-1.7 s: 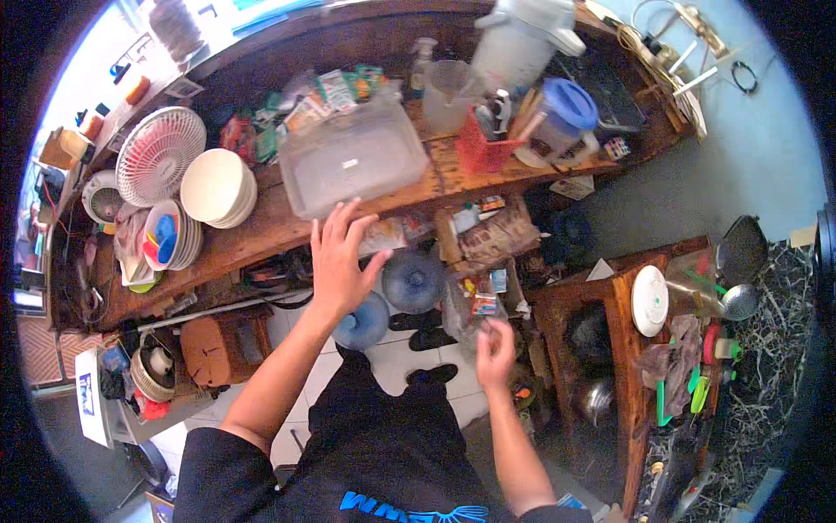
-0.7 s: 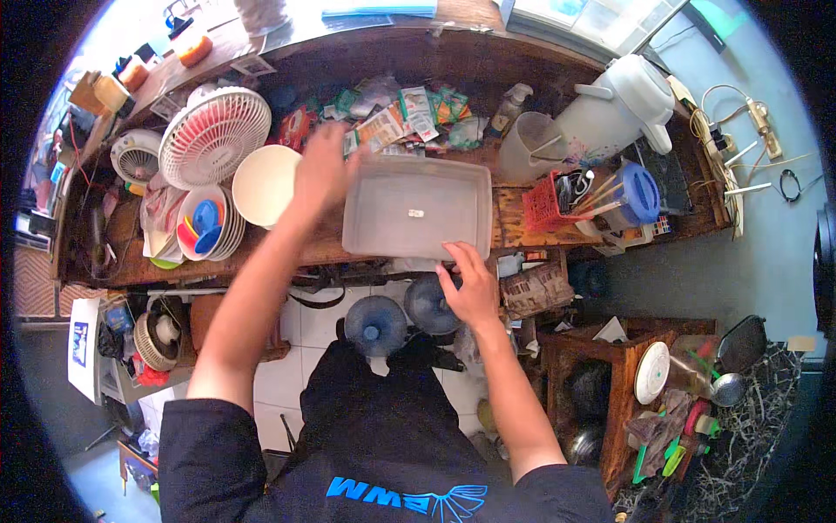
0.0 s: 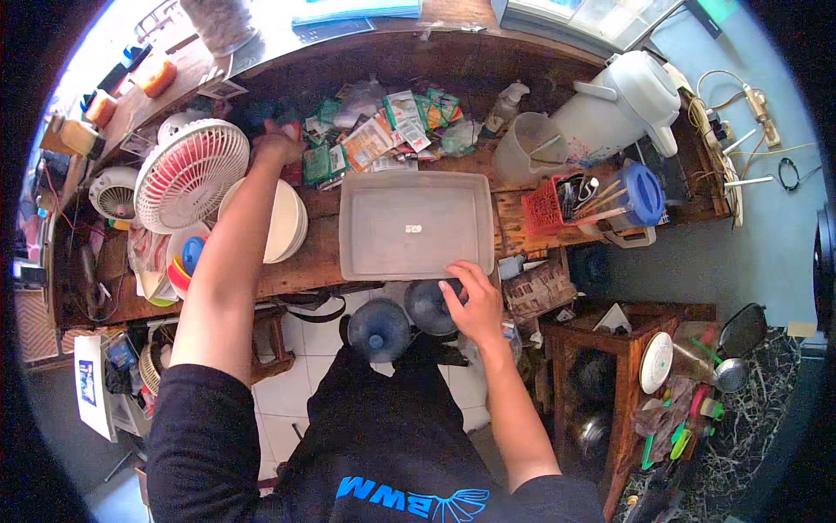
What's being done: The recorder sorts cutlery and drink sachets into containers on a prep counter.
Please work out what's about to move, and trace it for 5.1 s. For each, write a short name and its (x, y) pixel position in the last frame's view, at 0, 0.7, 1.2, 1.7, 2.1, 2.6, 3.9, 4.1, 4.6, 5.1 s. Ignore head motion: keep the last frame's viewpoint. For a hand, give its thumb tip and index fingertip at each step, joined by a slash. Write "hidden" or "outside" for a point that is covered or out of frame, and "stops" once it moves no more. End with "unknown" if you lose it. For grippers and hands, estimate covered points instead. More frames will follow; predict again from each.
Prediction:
clear plastic tray: (415, 225) (416, 224) (416, 224) (416, 224) (416, 224) (416, 224) (416, 224) (421, 221) (424, 212) (426, 212)
red tea box: (290, 150) (416, 238) (389, 237) (381, 207) (374, 211) (374, 211) (379, 201) (397, 202) (403, 189) (400, 178)
green drink sachet: hidden hidden hidden hidden hidden hidden (375, 215) (396, 221) (391, 197) (354, 190)
green drink sachet: (324, 163) (324, 163) (324, 163) (324, 163) (327, 153) (330, 138) (432, 221) (449, 224) (450, 230) (424, 221)
left hand: (300, 141)/(267, 120) (398, 233)/(373, 191) (395, 246)/(359, 199) (394, 211)/(365, 190) (329, 161)/(322, 148) (328, 150)/(328, 134) (387, 232)/(356, 206) (391, 242)/(378, 204) (380, 206)/(383, 175) (367, 193)/(354, 175)
right hand: (445, 285)/(449, 270) (454, 224)/(446, 193) (413, 239)/(431, 202) (413, 263)/(418, 242) (425, 251)/(430, 234) (428, 234)/(435, 213) (444, 221)/(445, 215) (460, 223)/(462, 219) (459, 228)/(462, 223) (431, 224)/(434, 214)

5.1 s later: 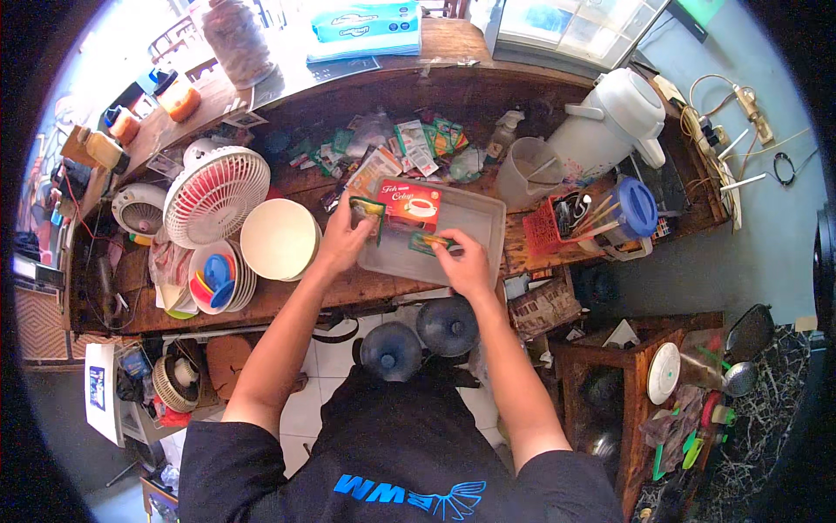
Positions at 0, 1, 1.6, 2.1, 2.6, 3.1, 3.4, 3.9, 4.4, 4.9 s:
green drink sachet: (367, 214) (387, 229) (388, 233) (388, 233) hidden hidden hidden hidden hidden hidden
green drink sachet: (431, 243) (390, 232) (389, 235) (389, 235) hidden hidden hidden hidden hidden hidden
orange and white sachet: (375, 170) (375, 170) (378, 170) (359, 154) (384, 214) (398, 237) (396, 240) (391, 235) stops
small white packet: hidden hidden hidden hidden (428, 228) (442, 253) (452, 247) (461, 224) stops
left hand: (378, 217)/(367, 201) (378, 233)/(371, 213) (356, 172)/(350, 162) (356, 170)/(348, 161) (383, 229)/(378, 206) (384, 240)/(382, 225) (384, 242)/(386, 220) (378, 225)/(387, 202) (416, 144)/(396, 140) (417, 139)/(400, 136)
right hand: (438, 245)/(441, 236) (409, 237)/(413, 218) (423, 245)/(429, 240) (430, 226)/(432, 224) (414, 226)/(416, 212) (444, 249)/(447, 247) (452, 246)/(458, 239) (460, 222)/(472, 202) (423, 172)/(437, 159) (425, 170)/(429, 155)

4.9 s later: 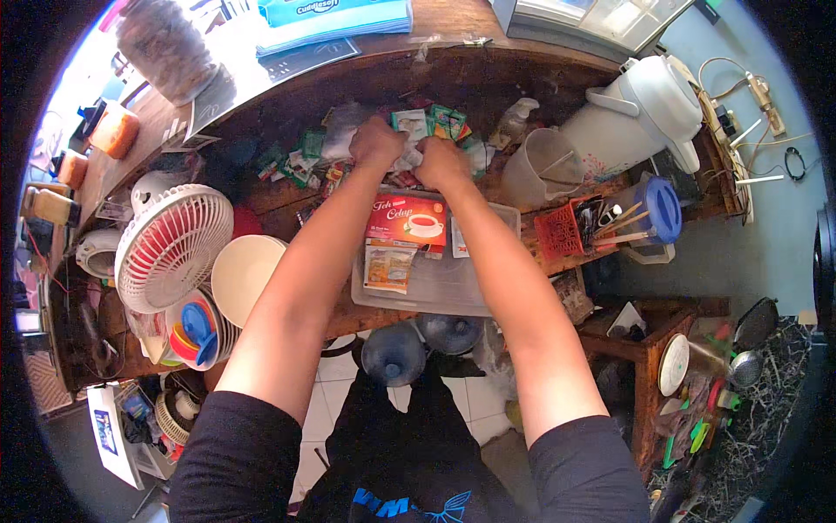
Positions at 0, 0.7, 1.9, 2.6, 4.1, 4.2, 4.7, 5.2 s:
white and green sachet: (410, 128) (422, 145) (457, 275) (460, 238) (471, 237) stops
small white and red packets: (410, 157) (512, 227) (489, 274) (466, 222) (474, 227) stops
green drink sachet: hidden (455, 146) (408, 262) (393, 270) (390, 287) stops
green drink sachet: hidden hidden (408, 144) (408, 144) (413, 139) (409, 139) (383, 143) (387, 288)
green drink sachet: (447, 123) (447, 123) (447, 123) (447, 123) (446, 120) (436, 125) (438, 125) (432, 246)
left hand: (405, 132)/(384, 128) (415, 136)/(415, 134) (418, 263)/(409, 246) (382, 280)/(381, 269) (410, 136)/(400, 117) (397, 143)/(392, 125) (380, 155)/(368, 149) (376, 275)/(374, 260)
right hand: (418, 170)/(421, 150) (505, 239)/(509, 223) (460, 279)/(462, 257) (469, 238)/(482, 213) (437, 147)/(436, 137) (435, 141)/(439, 131) (437, 129)/(443, 120) (451, 230)/(452, 220)

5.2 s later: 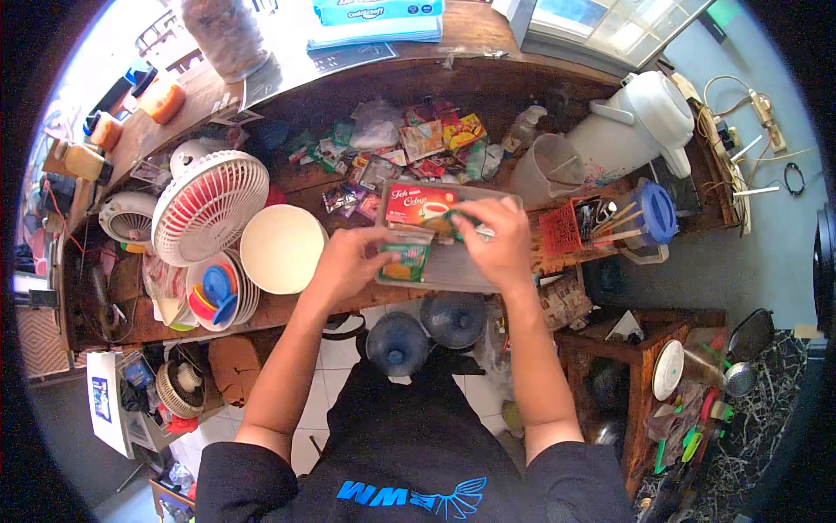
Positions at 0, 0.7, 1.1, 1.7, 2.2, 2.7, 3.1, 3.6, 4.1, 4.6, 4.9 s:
green drink sachet: (447, 222) (399, 263) (415, 271) (410, 251) (409, 257) (409, 257) (409, 257) (409, 257) hidden hidden hidden
dark foil sachet: (378, 173) (378, 173) (378, 173) (378, 173) (378, 173) (370, 166) (366, 162) (406, 214) (433, 241) (409, 259) (399, 265)
red and white barcode sachet: hidden hidden hidden hidden hidden hidden hidden (448, 207) (472, 225) (483, 238) (483, 241)
left hand: (394, 249)/(393, 236) (388, 268)/(391, 241) (396, 268)/(399, 249) (417, 280)/(399, 279) (408, 285)/(403, 276) (372, 173)/(353, 165) (362, 175)/(346, 166) (416, 226)/(414, 210) (433, 252)/(429, 226) (401, 266)/(401, 249) (394, 263)/(384, 239)
right hand: (464, 212)/(465, 204) (410, 261)/(401, 247) (437, 276)/(444, 272) (423, 267)/(428, 263) (428, 267)/(435, 260) (451, 227)/(457, 224) (466, 226)/(472, 231) (441, 218)/(435, 207) (469, 235)/(463, 223) (490, 238)/(487, 227) (489, 239)/(496, 224)

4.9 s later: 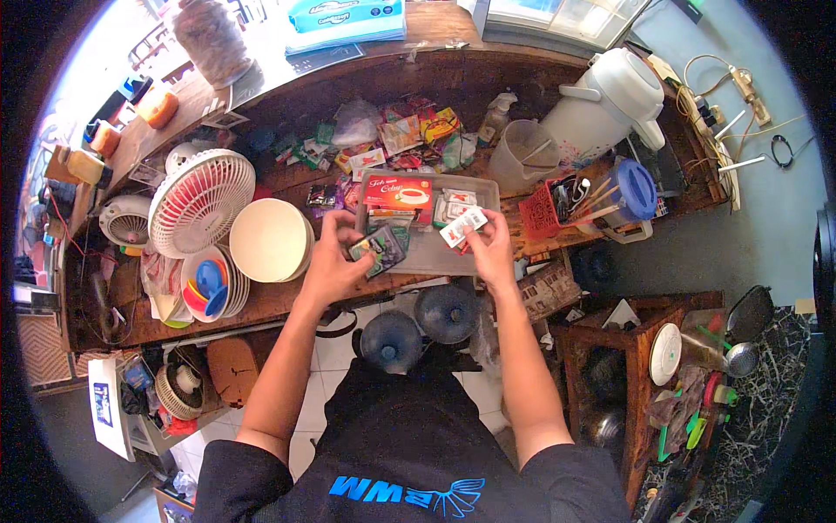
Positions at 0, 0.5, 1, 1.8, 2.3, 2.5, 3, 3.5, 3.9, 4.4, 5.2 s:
dark foil sachet: (378, 251) (397, 240) (388, 249) (383, 249) (383, 249) hidden hidden hidden hidden hidden hidden
red and white barcode sachet: (462, 228) (455, 202) (451, 210) (445, 224) (445, 227) (445, 229) (446, 233) (440, 225) (444, 225) (446, 229) (450, 235)
brown coffee sachet: (400, 133) (400, 133) (400, 133) (400, 133) (399, 176) (433, 233) (395, 250) (387, 249) stops
purple sachet: (325, 199) (325, 199) (325, 199) (325, 199) (325, 199) (325, 199) (325, 199) (346, 203) (367, 207) (397, 213) (497, 227)
left hand: (372, 249)/(362, 226) (384, 252)/(393, 241) (381, 242)/(375, 234) (376, 139)/(374, 135) (391, 164)/(380, 164) (415, 236)/(409, 224) (377, 260)/(370, 241) (340, 188)/(335, 177) (334, 186)/(331, 180) (388, 215)/(386, 205) (450, 183)/(453, 168)
right hand: (467, 224)/(473, 210) (464, 207)/(458, 188) (460, 203)/(458, 192) (446, 192)/(445, 186) (444, 210)/(453, 189) (424, 244)/(434, 221) (395, 259)/(399, 244) (442, 225)/(449, 219) (446, 215)/(449, 209) (406, 219)/(410, 205) (495, 229)/(497, 223)

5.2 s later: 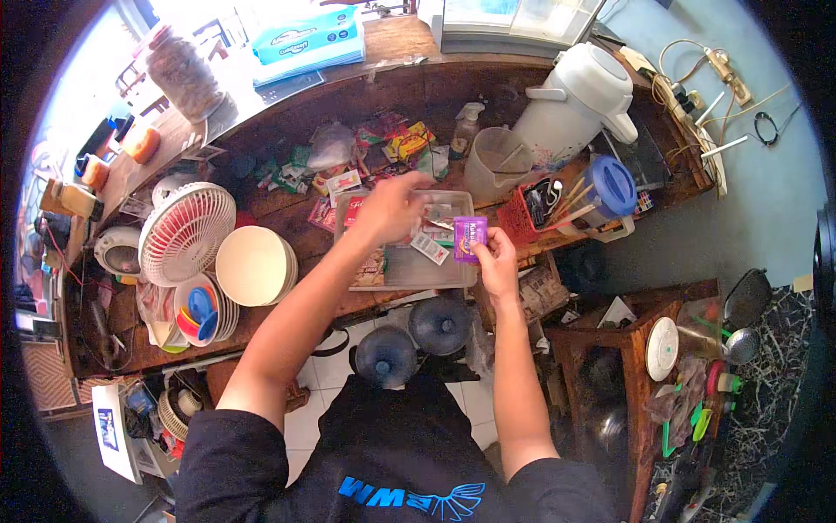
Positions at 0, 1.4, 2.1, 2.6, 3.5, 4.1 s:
green drink sachet: hidden (303, 158) (299, 150) (385, 198) (433, 214) (431, 234)
left hand: (422, 198)/(424, 183) (302, 168)/(290, 163) (292, 151)/(285, 150) (364, 220)/(372, 207) (324, 208)/(313, 199) (309, 203)/(300, 191)
right hand: (470, 239)/(473, 233) (381, 193)/(382, 183) (397, 210)/(398, 203) (407, 195)/(399, 189) (440, 222)/(440, 215) (436, 246)/(438, 237)

